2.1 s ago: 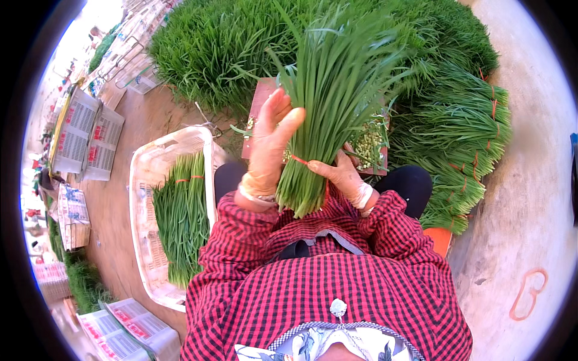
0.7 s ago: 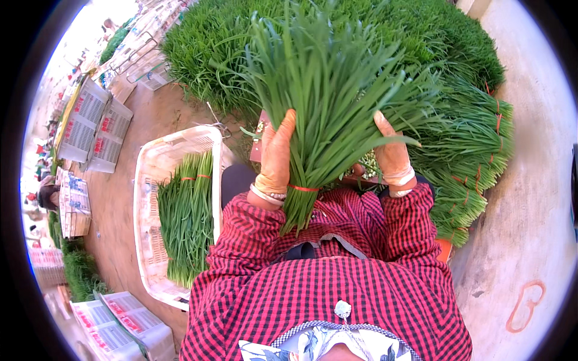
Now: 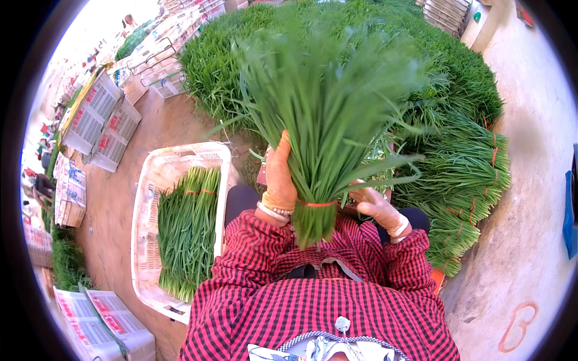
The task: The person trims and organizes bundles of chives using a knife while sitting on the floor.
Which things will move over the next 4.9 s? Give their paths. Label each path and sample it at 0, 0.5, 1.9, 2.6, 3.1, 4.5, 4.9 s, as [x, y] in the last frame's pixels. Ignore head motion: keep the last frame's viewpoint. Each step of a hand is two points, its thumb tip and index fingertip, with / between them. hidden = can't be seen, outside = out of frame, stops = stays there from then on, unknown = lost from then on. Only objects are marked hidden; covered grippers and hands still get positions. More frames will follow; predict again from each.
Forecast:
chive bundle tied with red band: [318, 144] [322, 168] [362, 170] [360, 172] [346, 172] [355, 184] [322, 164]
left hand: [283, 132]/[303, 125] [274, 135]/[293, 128] [307, 191]/[304, 191] [357, 201]/[345, 140] [345, 184]/[324, 153] [352, 201]/[340, 164] [308, 157]/[322, 148]
right hand: [358, 207]/[348, 181] [382, 186]/[376, 142] [410, 172]/[390, 139] [386, 168]/[365, 152] [412, 141]/[414, 126] [412, 141]/[414, 135] [385, 166]/[388, 136]

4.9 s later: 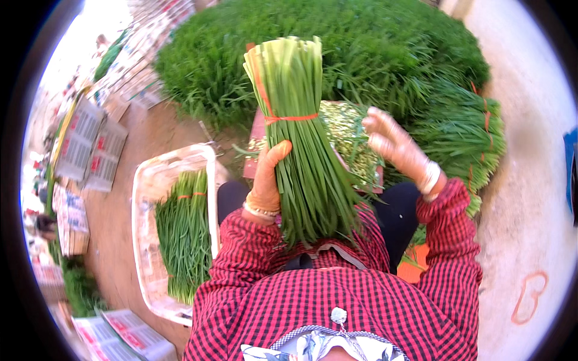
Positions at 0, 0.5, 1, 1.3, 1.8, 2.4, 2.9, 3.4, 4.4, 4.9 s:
chive bundle tied with red band: [303, 149] [225, 152] [219, 156] [154, 179] [105, 225] [167, 215] [175, 213] [189, 215] [188, 201] [188, 201]
chive bundle tied with red band: hidden hidden hidden hidden hidden hidden hidden hidden [428, 204] [453, 178]
left hand: [286, 144]/[301, 132] [239, 145]/[261, 131] [281, 147]/[275, 133] [236, 142]/[238, 126] [115, 228]/[91, 218] [182, 219]/[168, 215] [189, 220]/[182, 213] [181, 195]/[168, 190] [262, 188]/[258, 170] [317, 127]/[310, 112]
right hand: [370, 142]/[370, 111] [297, 189]/[302, 138] [306, 188]/[294, 147] [281, 198]/[267, 151] [322, 197]/[317, 186] [317, 219]/[320, 212] [296, 217]/[296, 209] [411, 164]/[413, 158] [449, 197]/[446, 207] [478, 181]/[486, 175]

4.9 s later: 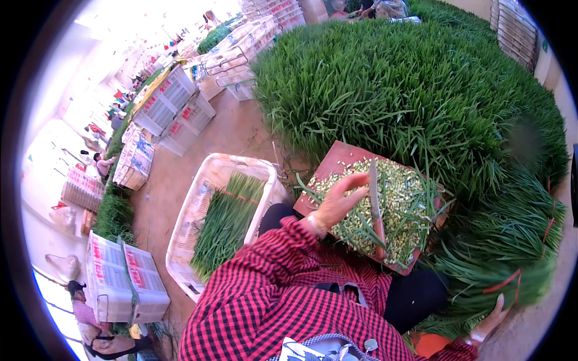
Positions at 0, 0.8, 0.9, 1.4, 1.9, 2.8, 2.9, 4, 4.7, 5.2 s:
chive bundle tied with red band: [483, 284] [247, 178] [284, 186] [309, 203] [312, 204] [314, 205] [314, 205] [327, 220] [361, 226] [310, 203]
knife with wooden handle: [376, 206] [379, 200] [377, 200] [395, 216] [381, 223] [385, 222] [385, 222] [375, 206] [369, 214] [362, 223]
left hand: [366, 193]/[367, 174] [253, 185]/[252, 134] [306, 195]/[297, 142] [359, 227]/[358, 181] [358, 229]/[357, 204] [361, 228]/[360, 203] [361, 229]/[361, 203] [351, 229]/[360, 193] [325, 224]/[337, 238] [282, 186]/[322, 181]
right hand: [503, 297]/[515, 293] [374, 233]/[382, 229] [372, 230]/[374, 229] [391, 260]/[403, 257] [383, 266]/[393, 264] [386, 257]/[396, 259] [386, 258]/[396, 259] [372, 229]/[378, 231] [375, 238]/[357, 233] [361, 258]/[357, 262]

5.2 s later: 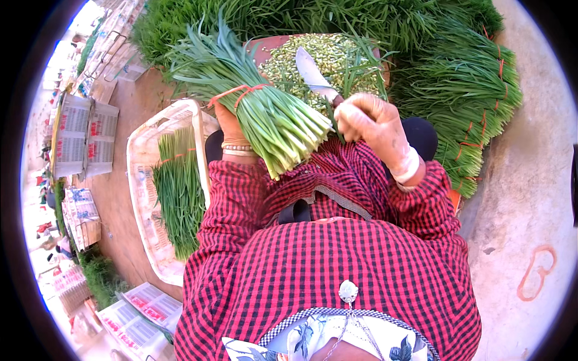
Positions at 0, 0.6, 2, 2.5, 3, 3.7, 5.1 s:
chive bundle tied with red band: [248, 99] [230, 100] [294, 70] [312, 83] [284, 73] [296, 75] [307, 70]
left hand: [209, 96]/[251, 72] [195, 98]/[215, 78] [279, 72]/[276, 63] [309, 82]/[303, 64] [272, 71]/[274, 59] [310, 81]/[299, 65] [314, 92]/[303, 69]
right hand: [339, 112]/[336, 121] [312, 137]/[319, 134] [352, 68]/[352, 73] [302, 57]/[302, 51] [378, 50]/[377, 47] [301, 53]/[303, 52] outside

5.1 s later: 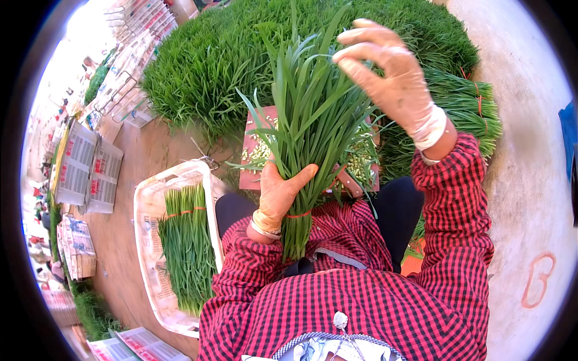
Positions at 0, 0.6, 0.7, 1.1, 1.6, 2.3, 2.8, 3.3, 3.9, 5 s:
chive bundle tied with red band: [307, 149] [287, 145] [275, 138] [330, 142] [295, 130] [285, 141] [272, 148] [275, 159] [279, 152] [279, 157]
left hand: [313, 168]/[304, 148] [267, 147]/[269, 135] [258, 131]/[259, 121] [291, 160]/[289, 157] [279, 137]/[290, 132] [252, 146]/[274, 138] [277, 147]/[290, 135] [267, 155]/[282, 144] [265, 147]/[278, 137] [240, 141]/[255, 131]
right hand: [347, 61]/[344, 51] [384, 84]/[383, 73] [369, 128]/[370, 108] [314, 179]/[311, 160] [307, 156]/[306, 131] [338, 141]/[331, 124] [299, 168]/[293, 148] [293, 128]/[290, 97] [306, 109]/[310, 107] [360, 138]/[364, 129]

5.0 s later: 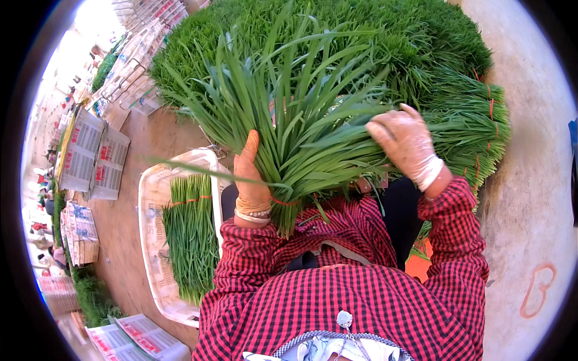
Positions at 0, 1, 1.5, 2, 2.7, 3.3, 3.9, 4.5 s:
chive bundle tied with red band: [289, 149] [348, 160] [296, 130] [296, 145] [306, 146] [305, 145] [303, 142] [300, 138]
left hand: [249, 131]/[266, 121] [299, 156]/[312, 168] [267, 115]/[293, 105] [263, 130]/[292, 123] [271, 123]/[293, 115] [272, 119]/[295, 110] [271, 122]/[286, 118] [264, 123]/[276, 120]
right hand: [374, 134]/[377, 125] [360, 164]/[333, 160] [334, 170]/[319, 140] [343, 135]/[344, 122] [334, 70]/[329, 58] [295, 117]/[312, 109] [321, 109]/[324, 108] [362, 70]/[359, 50]

